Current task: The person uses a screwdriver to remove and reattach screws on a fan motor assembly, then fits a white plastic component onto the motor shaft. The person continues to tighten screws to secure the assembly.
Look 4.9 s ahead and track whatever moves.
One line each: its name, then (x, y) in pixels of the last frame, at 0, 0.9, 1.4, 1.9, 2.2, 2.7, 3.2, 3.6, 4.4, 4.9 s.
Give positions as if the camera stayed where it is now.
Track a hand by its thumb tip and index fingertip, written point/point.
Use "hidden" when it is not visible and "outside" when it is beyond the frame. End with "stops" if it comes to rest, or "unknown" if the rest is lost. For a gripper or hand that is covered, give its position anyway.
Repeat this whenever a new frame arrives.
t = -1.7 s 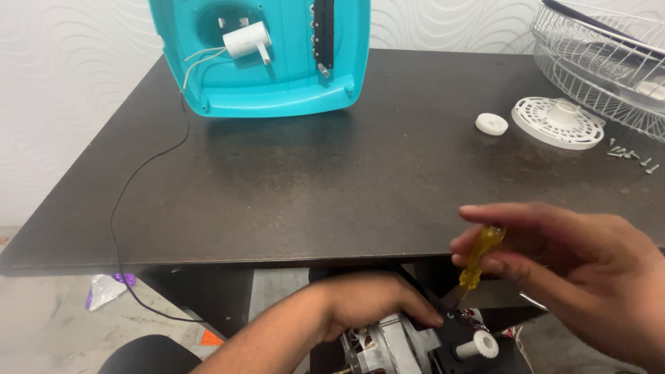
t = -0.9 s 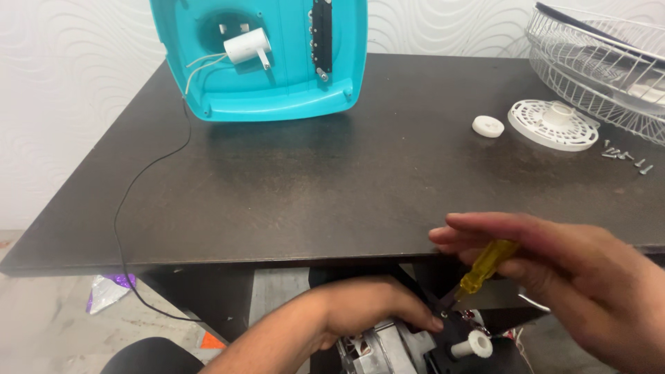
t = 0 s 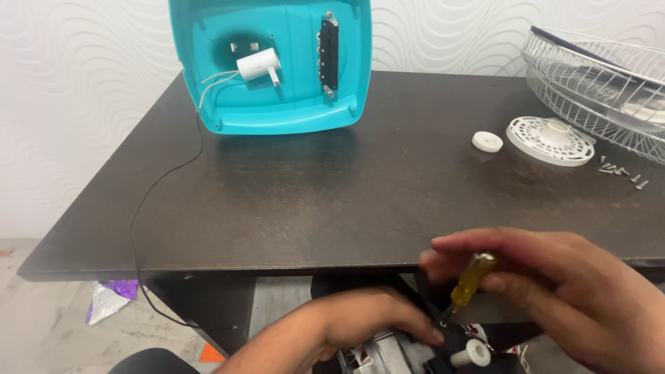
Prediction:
yellow-handled screwdriver: (467, 288) (479, 290) (497, 339) (493, 342) (482, 347) (480, 330) (544, 272) (514, 209) (491, 190) (491, 190)
fan motor assembly with black gearbox and white knob: (405, 356) (407, 361) (449, 365) (438, 370) outside (424, 360) (396, 371) (347, 213) (365, 123) (355, 131)
left hand: (428, 334)/(434, 346) (437, 339)/(436, 353) outside outside outside outside/(393, 372) (405, 322)/(389, 303) (343, 120)/(359, 137) (340, 61)/(350, 63) (317, 76)/(333, 72)
right hand: (487, 282)/(445, 248) (477, 284)/(485, 264) (532, 357)/(507, 324) (500, 331)/(492, 350) (505, 369)/(481, 336) (490, 314)/(477, 334) (551, 262)/(508, 284) (506, 215)/(511, 196) (585, 180)/(594, 179) (650, 199)/(661, 204)

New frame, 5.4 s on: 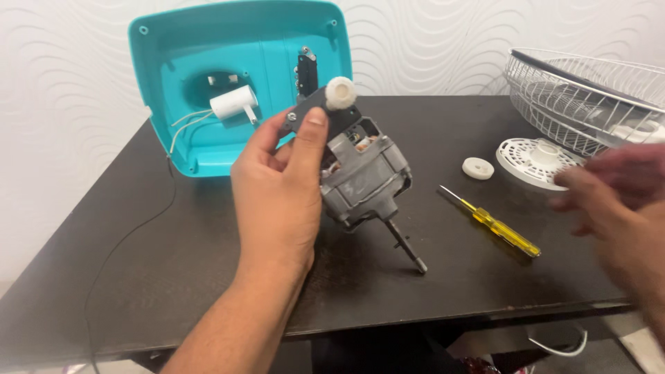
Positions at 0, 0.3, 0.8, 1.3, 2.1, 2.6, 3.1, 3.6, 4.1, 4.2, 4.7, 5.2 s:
yellow-handled screwdriver: (494, 224) (494, 224) (494, 224) (494, 224) (494, 224) (511, 195) (490, 223) (497, 241) (498, 244) (495, 241) (498, 250) (503, 248)
fan motor assembly with black gearbox and white knob: (359, 169) (360, 173) (362, 180) (364, 186) (370, 190) (390, 194) (389, 197) (393, 198) (391, 201) stops
small silver screw: (535, 172) (403, 126) hidden hidden hidden hidden (383, 190) (390, 196) (393, 203) (392, 201) (403, 211) (405, 215)
left hand: (315, 118)/(320, 110) (318, 119)/(316, 116) (325, 128)/(311, 117) (330, 137)/(311, 125) (333, 151)/(316, 135) (359, 188)/(351, 168) (379, 219)/(343, 173) (382, 219)/(351, 182) (390, 230)/(355, 199) (389, 229)/(354, 198) (395, 240)/(356, 204) (397, 246)/(360, 208)
right hand: (569, 175)/(578, 175) (416, 122)/(419, 113) (355, 130)/(369, 116) (359, 132)/(367, 117) (447, 150)/(455, 148) (516, 204)/(524, 203) (475, 222)/(480, 208) (483, 243)/(487, 228) (484, 247)/(485, 227) (484, 248)/(485, 228) (496, 256)/(505, 234) (499, 249)/(505, 234)

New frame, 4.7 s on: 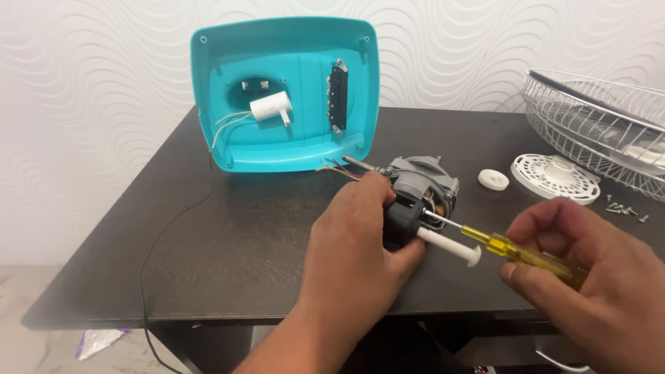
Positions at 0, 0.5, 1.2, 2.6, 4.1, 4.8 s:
yellow-handled screwdriver: (516, 252) (521, 250) (521, 233) (503, 191) (499, 219) (498, 224)
fan motor assembly with black gearbox and white knob: (418, 195) (419, 198) (425, 199) (404, 190) (406, 192) (409, 192)
small silver screw: (425, 212) (427, 216) (437, 215) (414, 201) (403, 206) (406, 207)
left hand: (423, 234)/(389, 199) (424, 240)/(393, 203) (424, 248)/(405, 202) (408, 227)/(369, 199) (411, 234)/(372, 203) (412, 235)/(374, 202)
right hand: (513, 258)/(523, 238) (517, 252)/(522, 238) (534, 223)/(538, 230) (503, 167)/(502, 178) (514, 194)/(494, 213) (513, 202)/(494, 222)

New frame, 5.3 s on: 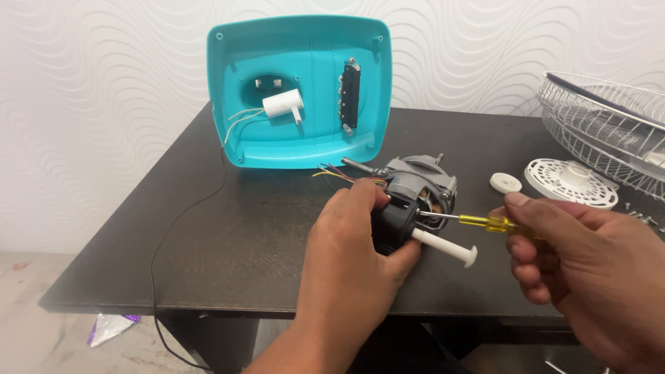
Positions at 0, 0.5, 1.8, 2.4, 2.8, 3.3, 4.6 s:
yellow-handled screwdriver: (505, 225) (500, 241) (506, 236) (517, 231) (517, 234) (507, 235) (520, 261)
fan motor assembly with black gearbox and white knob: (416, 193) (413, 193) (413, 192) (412, 190) (413, 192) (412, 194) (427, 225)
left hand: (417, 237)/(383, 202) (415, 237)/(382, 201) (412, 238)/(382, 198) (409, 235)/(383, 192) (408, 240)/(393, 196) (409, 241)/(394, 196) (412, 261)/(401, 213)
right hand: (522, 204)/(505, 227) (510, 222)/(499, 243) (515, 220)/(498, 225) (504, 233)/(499, 226) (508, 233)/(505, 229) (504, 230)/(497, 235) (500, 262)/(486, 251)

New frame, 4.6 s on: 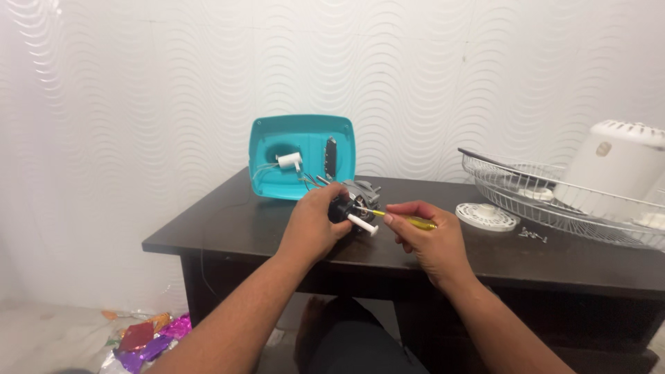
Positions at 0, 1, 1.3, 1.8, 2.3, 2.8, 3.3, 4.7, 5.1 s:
yellow-handled screwdriver: (403, 218) (393, 224) (387, 224) (393, 223) stops

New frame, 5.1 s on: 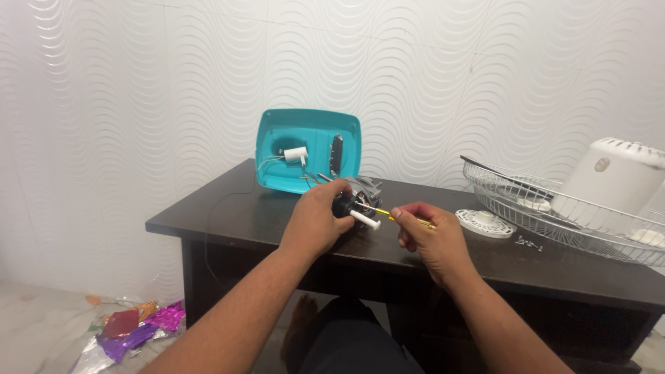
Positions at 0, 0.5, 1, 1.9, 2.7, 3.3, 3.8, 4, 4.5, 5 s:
yellow-handled screwdriver: (402, 218) (406, 216) (414, 213) (396, 235) stops
right hand: (396, 211)/(392, 217) (398, 212)/(393, 212) (410, 210)/(408, 210) (364, 205)/(363, 215) (363, 205)/(363, 213) (363, 202)/(362, 215) (362, 205)/(361, 211) (362, 204)/(360, 214) (411, 209)/(417, 212) (455, 234)/(460, 235)

